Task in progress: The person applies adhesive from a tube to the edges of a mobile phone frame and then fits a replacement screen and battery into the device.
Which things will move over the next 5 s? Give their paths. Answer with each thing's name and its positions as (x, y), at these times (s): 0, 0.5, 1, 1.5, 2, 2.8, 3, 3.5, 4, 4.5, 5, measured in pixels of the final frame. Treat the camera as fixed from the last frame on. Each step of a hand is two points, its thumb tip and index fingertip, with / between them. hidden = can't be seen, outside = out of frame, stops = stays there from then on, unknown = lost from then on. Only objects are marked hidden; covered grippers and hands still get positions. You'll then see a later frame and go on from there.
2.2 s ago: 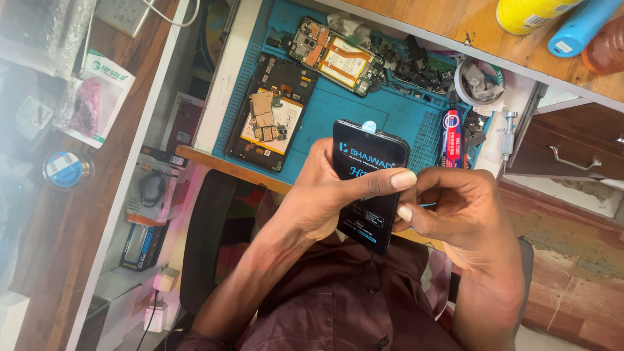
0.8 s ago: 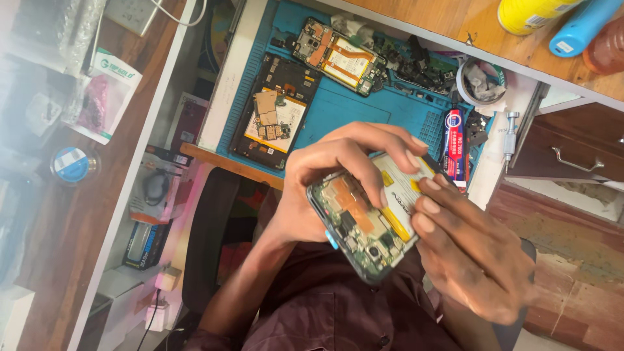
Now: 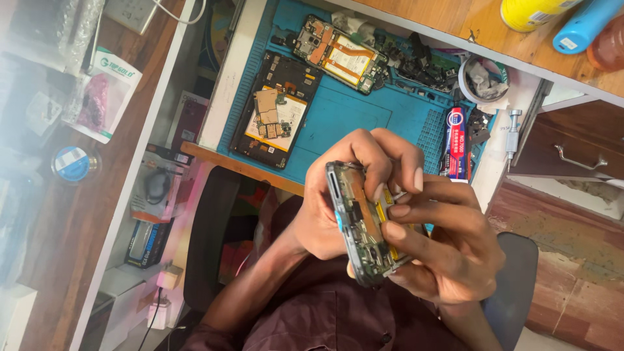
black smartphone with blue-lettered screen film and open back: (372, 222) (372, 196) (384, 191) (386, 190) (385, 190) (383, 187) (382, 187) (378, 180) (376, 191) (373, 184) (391, 193)
left hand: (393, 233)/(376, 189) (320, 228)/(383, 134) (305, 119)/(383, 102) (316, 125)/(391, 120) (321, 126)/(388, 133) (322, 113)/(396, 128) (317, 112)/(398, 128) (337, 118)/(392, 118) (414, 245)/(350, 87) (420, 296)/(375, 101) (417, 309)/(399, 115)
right hand: (385, 279)/(393, 228) (347, 242)/(391, 202) (351, 232)/(389, 166) (352, 230)/(380, 169) (351, 236)/(373, 175) (344, 224)/(372, 177) (343, 221)/(372, 172) (360, 213)/(384, 167) (413, 208)/(418, 160) (424, 202)/(416, 157) (420, 222)/(421, 177)

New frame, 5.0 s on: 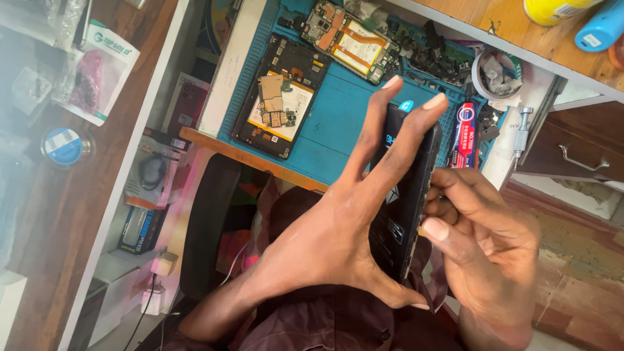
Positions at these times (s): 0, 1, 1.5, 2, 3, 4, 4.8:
left hand: (428, 316)/(426, 111) (416, 302)/(443, 122) (408, 299)/(449, 132) (409, 303)/(448, 132) (412, 304)/(453, 135) (409, 300)/(454, 143) (409, 299)/(448, 142)
right hand: (432, 225)/(434, 177) (432, 229)/(440, 185) (429, 230)/(438, 188) (433, 229)/(438, 189) (432, 230)/(437, 190) (429, 230)/(436, 189) (429, 229)/(436, 184)

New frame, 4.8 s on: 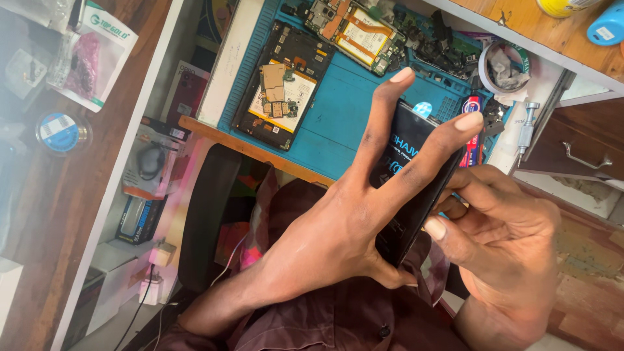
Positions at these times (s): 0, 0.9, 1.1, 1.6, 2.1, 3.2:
black smartphone with blue-lettered screen film and open back: (414, 187) (416, 185) (418, 184) (419, 185) (419, 179) (427, 155)
left hand: (411, 296)/(462, 133) (413, 294)/(463, 131) (417, 293)/(464, 131) (416, 291)/(465, 131) (416, 287)/(459, 128) (257, 224)/(257, 208)
right hand: (434, 225)/(442, 179) (436, 224)/(445, 179) (437, 223)/(447, 176) (437, 224)/(447, 178) (440, 217)/(442, 168) (453, 158)/(435, 146)

